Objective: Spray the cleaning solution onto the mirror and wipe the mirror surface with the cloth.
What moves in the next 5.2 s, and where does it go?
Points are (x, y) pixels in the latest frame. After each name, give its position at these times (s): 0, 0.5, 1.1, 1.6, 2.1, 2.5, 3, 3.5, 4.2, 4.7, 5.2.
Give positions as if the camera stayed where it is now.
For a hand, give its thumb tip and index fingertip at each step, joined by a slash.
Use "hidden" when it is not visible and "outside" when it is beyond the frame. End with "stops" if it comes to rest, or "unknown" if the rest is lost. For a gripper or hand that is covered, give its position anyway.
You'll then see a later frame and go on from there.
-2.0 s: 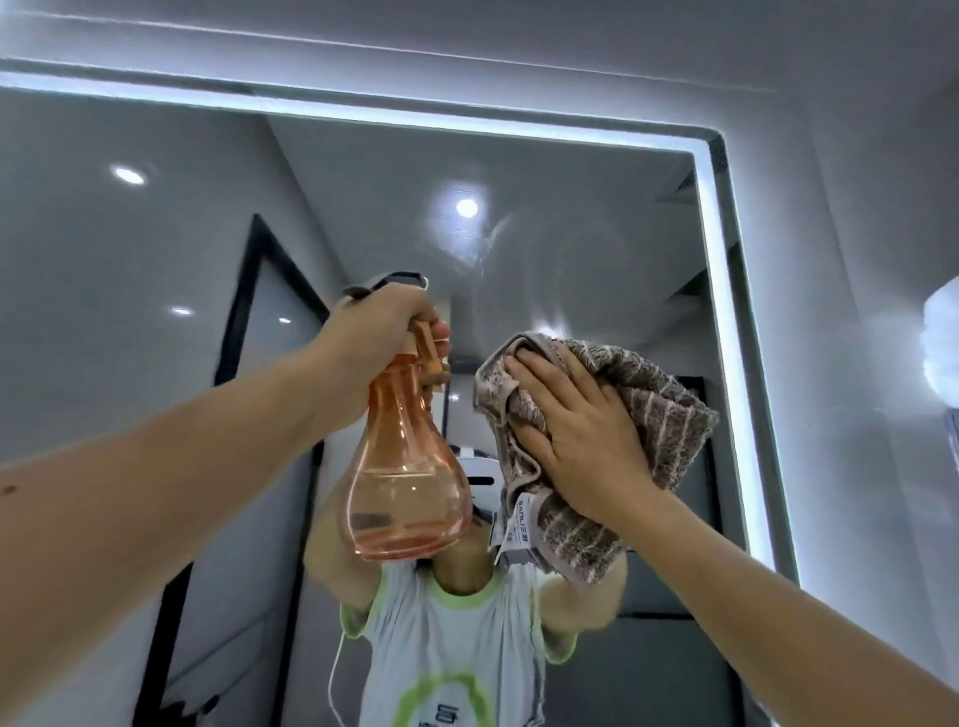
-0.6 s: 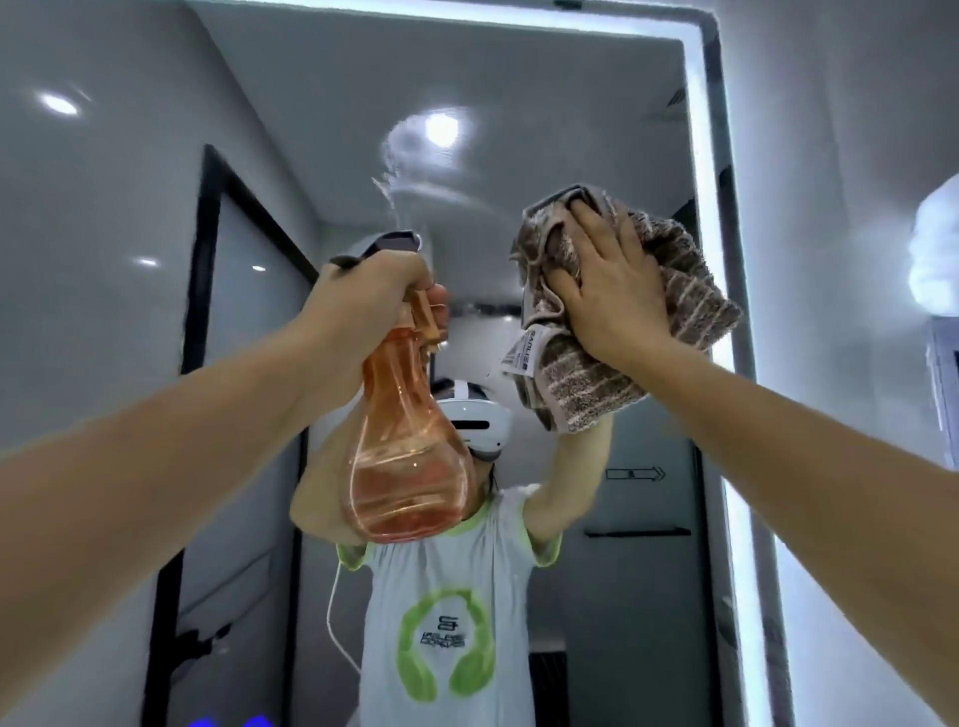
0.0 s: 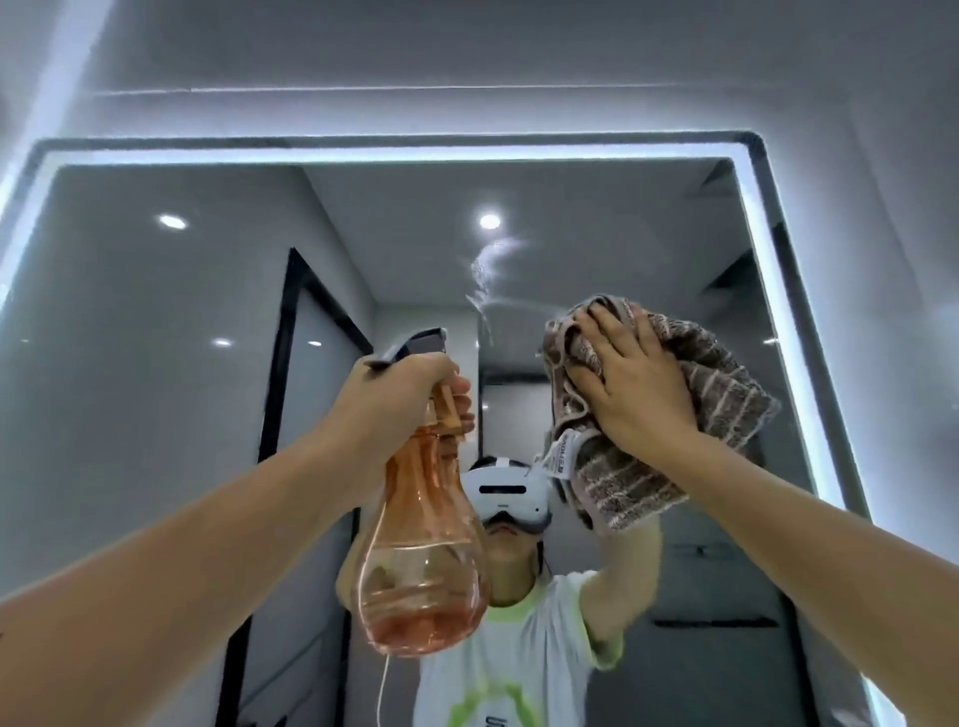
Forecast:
orange spray bottle: (436, 481) (377, 455) (336, 611) outside outside (345, 691) (342, 457) (317, 421) outside outside outside
brown striped cloth: (652, 408) (571, 321) (543, 531) (570, 624) (633, 717) (603, 600) (547, 365) (494, 335) (434, 568) outside outside
right hand: (571, 359)/(579, 302) (500, 279)/(503, 227) (459, 527)/(430, 458) (483, 637)/(454, 549) (545, 710)/(516, 605) (514, 562)/(512, 477) (479, 316)/(503, 259) (418, 308)/(417, 246) (341, 558)/(331, 473) outside/(350, 643) outside

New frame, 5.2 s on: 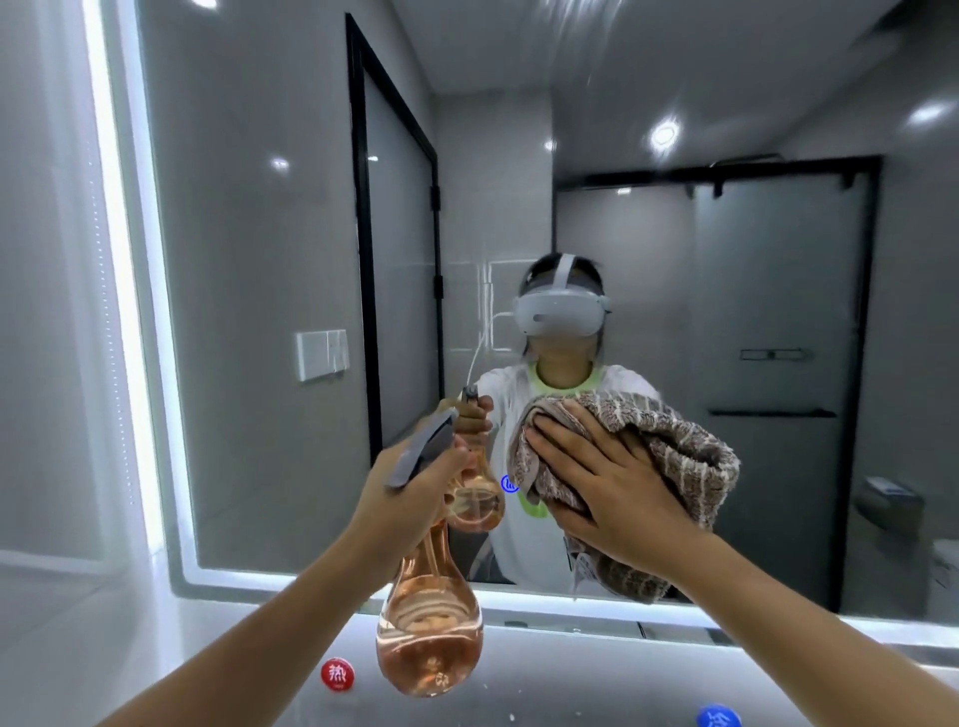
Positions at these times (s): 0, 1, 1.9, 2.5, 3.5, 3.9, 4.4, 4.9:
orange spray bottle: (429, 577) (424, 680) outside outside (706, 655) (678, 601) (706, 345) (511, 298)
brown striped cloth: (626, 484) (616, 551) (810, 583) outside (834, 556) (849, 566) (940, 266) (678, 223)
left hand: (466, 445)/(477, 455) (454, 533)/(459, 543) (568, 586)/(572, 580) (789, 585)/(793, 594) (701, 515)/(720, 518) (691, 466)/(702, 455) (739, 205)/(748, 212) (531, 165)/(561, 174)
right hand: (550, 502)/(530, 428) (551, 545)/(529, 487) (740, 573)/(725, 502) (893, 587)/(873, 517) (754, 539)/(744, 465) (765, 548)/(747, 471) (887, 208)/(914, 125) (596, 192)/(594, 113)

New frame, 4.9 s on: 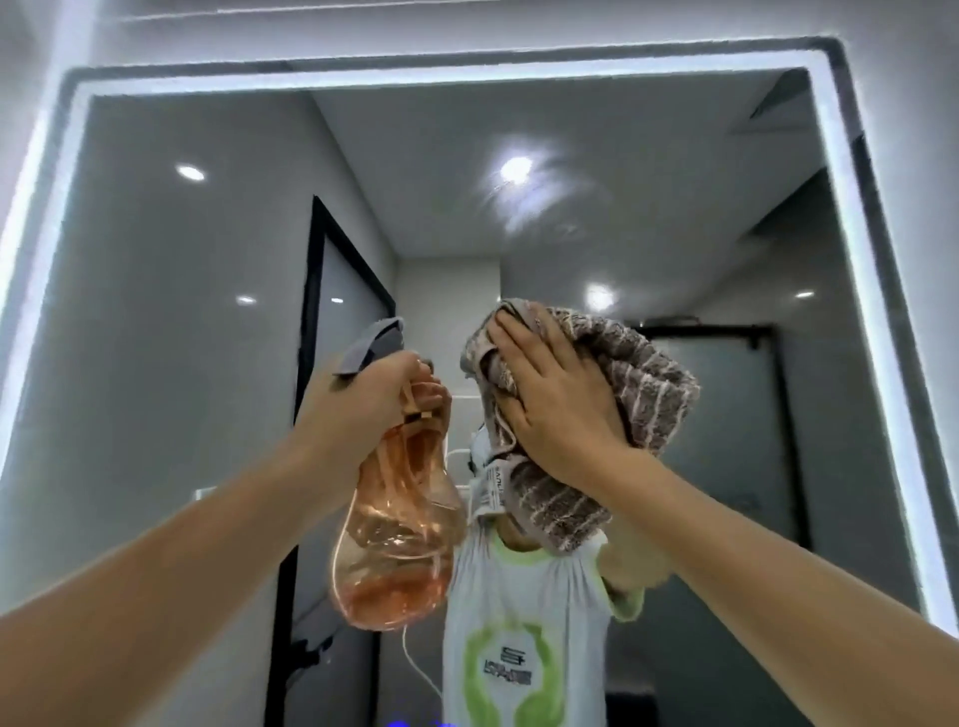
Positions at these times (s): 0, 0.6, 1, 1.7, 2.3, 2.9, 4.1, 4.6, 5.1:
orange spray bottle: (393, 502) (309, 462) (374, 405) (179, 577) (12, 706) (247, 560) outside (473, 556) (556, 611)
brown striped cloth: (577, 417) (549, 382) (560, 283) (451, 440) (380, 483) (529, 353) (728, 668) (680, 416) (814, 454)
left hand: (425, 360)/(445, 376) (361, 321)/(364, 326) (389, 281)/(398, 285) (242, 430)/(244, 429) (132, 515)/(120, 518) (301, 402)/(309, 397) (444, 579)/(459, 575) (506, 420)/(524, 416) (576, 458)/(596, 455)
right hand: (496, 382)/(492, 312) (479, 342)/(473, 277) (487, 238)/(501, 177) (366, 418)/(374, 364) (289, 460)/(307, 401) (459, 317)/(465, 254) (639, 628)/(618, 552) (618, 365)/(613, 301) (746, 404)/(743, 337)

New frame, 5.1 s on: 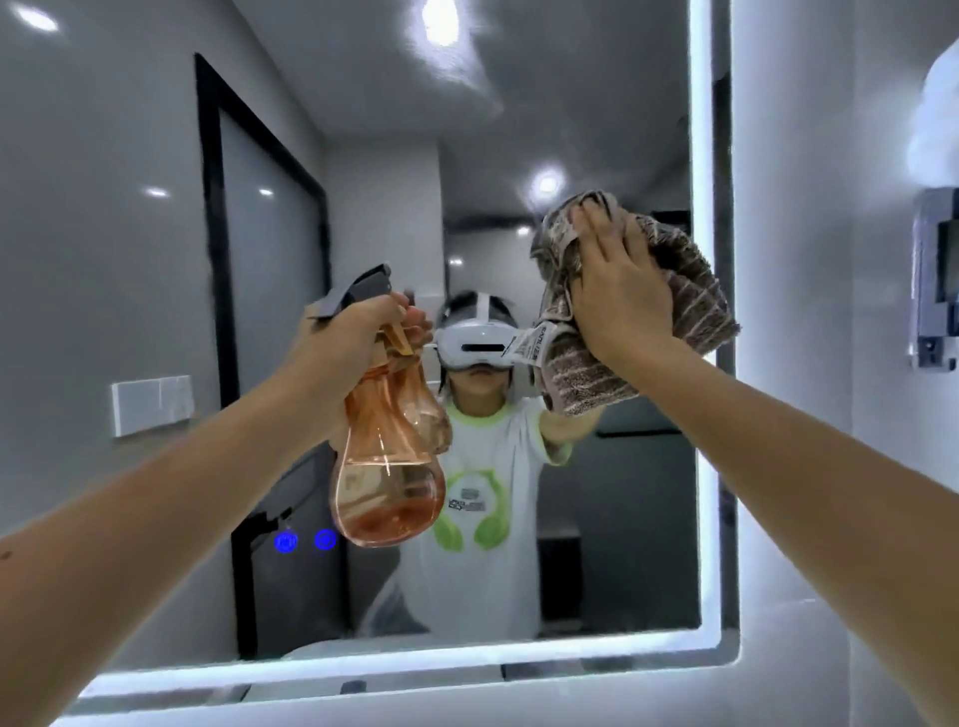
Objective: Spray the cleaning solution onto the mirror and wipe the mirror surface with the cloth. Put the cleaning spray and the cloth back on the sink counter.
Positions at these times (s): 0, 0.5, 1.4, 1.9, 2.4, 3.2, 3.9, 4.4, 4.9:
orange spray bottle: (384, 432) (394, 618) outside hidden hidden hidden hidden hidden hidden
brown striped cloth: (629, 304) (656, 593) outside outside hidden hidden hidden hidden hidden
left hand: (405, 310)/(419, 306) (431, 460)/(451, 465) outside unknown
right hand: (579, 263)/(581, 200) (615, 555)/(609, 481) outside outside unknown

